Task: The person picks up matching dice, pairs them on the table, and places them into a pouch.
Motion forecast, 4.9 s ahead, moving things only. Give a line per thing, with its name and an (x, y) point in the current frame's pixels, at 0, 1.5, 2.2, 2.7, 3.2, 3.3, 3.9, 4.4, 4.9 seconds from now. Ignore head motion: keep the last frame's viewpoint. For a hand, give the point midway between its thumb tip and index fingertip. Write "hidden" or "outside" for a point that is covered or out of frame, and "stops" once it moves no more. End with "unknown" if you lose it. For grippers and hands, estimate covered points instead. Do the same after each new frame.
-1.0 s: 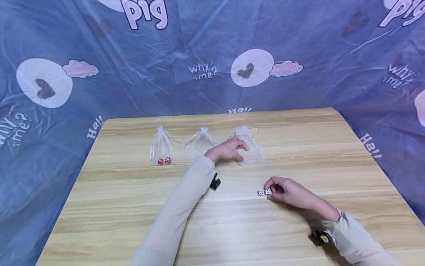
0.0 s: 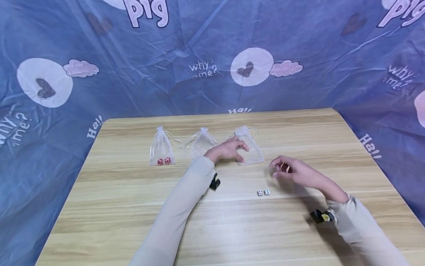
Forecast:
sheer white drawstring pouch: (249, 146) (249, 146) (249, 146) (248, 146) (249, 147) (249, 148) (248, 154) (244, 156) (237, 161)
left hand: (251, 157) (250, 157) (250, 157) (250, 157) (248, 152) (246, 148) (245, 143) (241, 150) (237, 158)
right hand: (278, 173) (264, 149) (263, 149) (260, 149) (263, 150) (265, 150) (266, 156) (262, 158) (257, 157)

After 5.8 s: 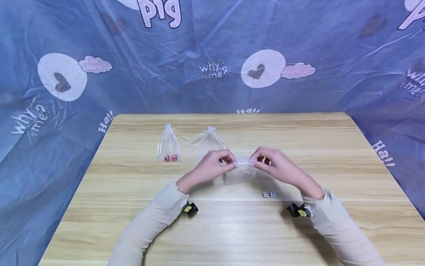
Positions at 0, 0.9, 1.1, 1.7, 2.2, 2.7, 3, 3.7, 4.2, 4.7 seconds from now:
left hand: (240, 166) (242, 166) (242, 164) (236, 166) (236, 167) (232, 164) (227, 160) (237, 166) stops
right hand: (256, 165) (257, 165) (258, 165) (259, 165) (257, 166) (258, 166) (259, 166) (257, 166) (257, 167) (265, 169)

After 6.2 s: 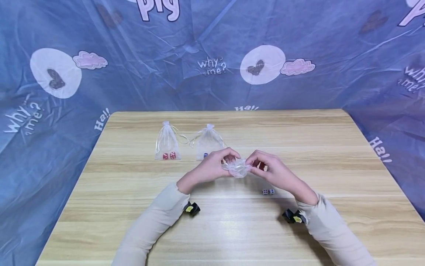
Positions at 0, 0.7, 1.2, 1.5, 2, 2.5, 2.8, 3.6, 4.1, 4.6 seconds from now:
white die: (272, 191) (272, 191) (272, 191) (272, 191) (272, 191) (272, 191) (272, 192) (273, 189) (275, 174) (262, 168)
right hand: (252, 169) (252, 167) (262, 167) (271, 178) (277, 189) (277, 194) (275, 195) (278, 193) (281, 178) (268, 171)

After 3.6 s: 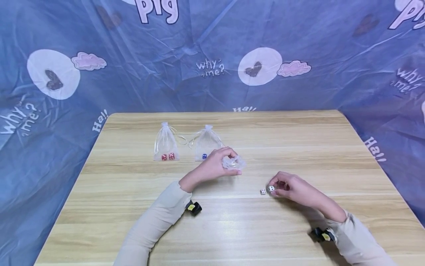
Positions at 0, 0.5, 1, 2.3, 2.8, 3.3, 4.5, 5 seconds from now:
white die: (272, 188) (274, 173) (260, 167) (238, 163) (234, 166) hidden hidden hidden
right hand: (276, 192) (279, 177) (267, 171) (244, 165) (242, 164) (245, 161) (268, 185) (268, 193)

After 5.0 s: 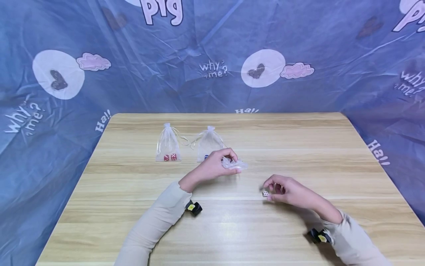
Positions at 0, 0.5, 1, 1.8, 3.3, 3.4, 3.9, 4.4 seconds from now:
white die: (265, 194) (265, 193) (265, 194) (268, 181) (239, 164) stops
right hand: (271, 195) (269, 197) (270, 198) (273, 185) (245, 166) (244, 166) (242, 165) (246, 166)

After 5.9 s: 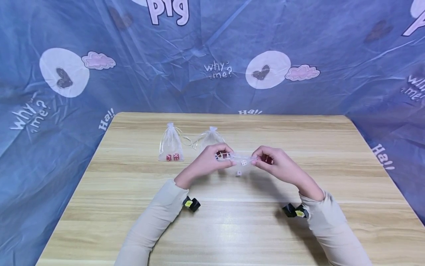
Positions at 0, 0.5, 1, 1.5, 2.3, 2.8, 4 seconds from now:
white die: (239, 174) (236, 175) (225, 174) stops
white die: (244, 163) (240, 176) (241, 175) (241, 176) (241, 175) (241, 174) (239, 172)
left hand: (239, 162) (239, 163) (239, 163) (237, 161) (232, 158) (230, 159) (219, 159)
right hand: (258, 164) (257, 165) (255, 168) (256, 169) (259, 167) (265, 167) (283, 169)

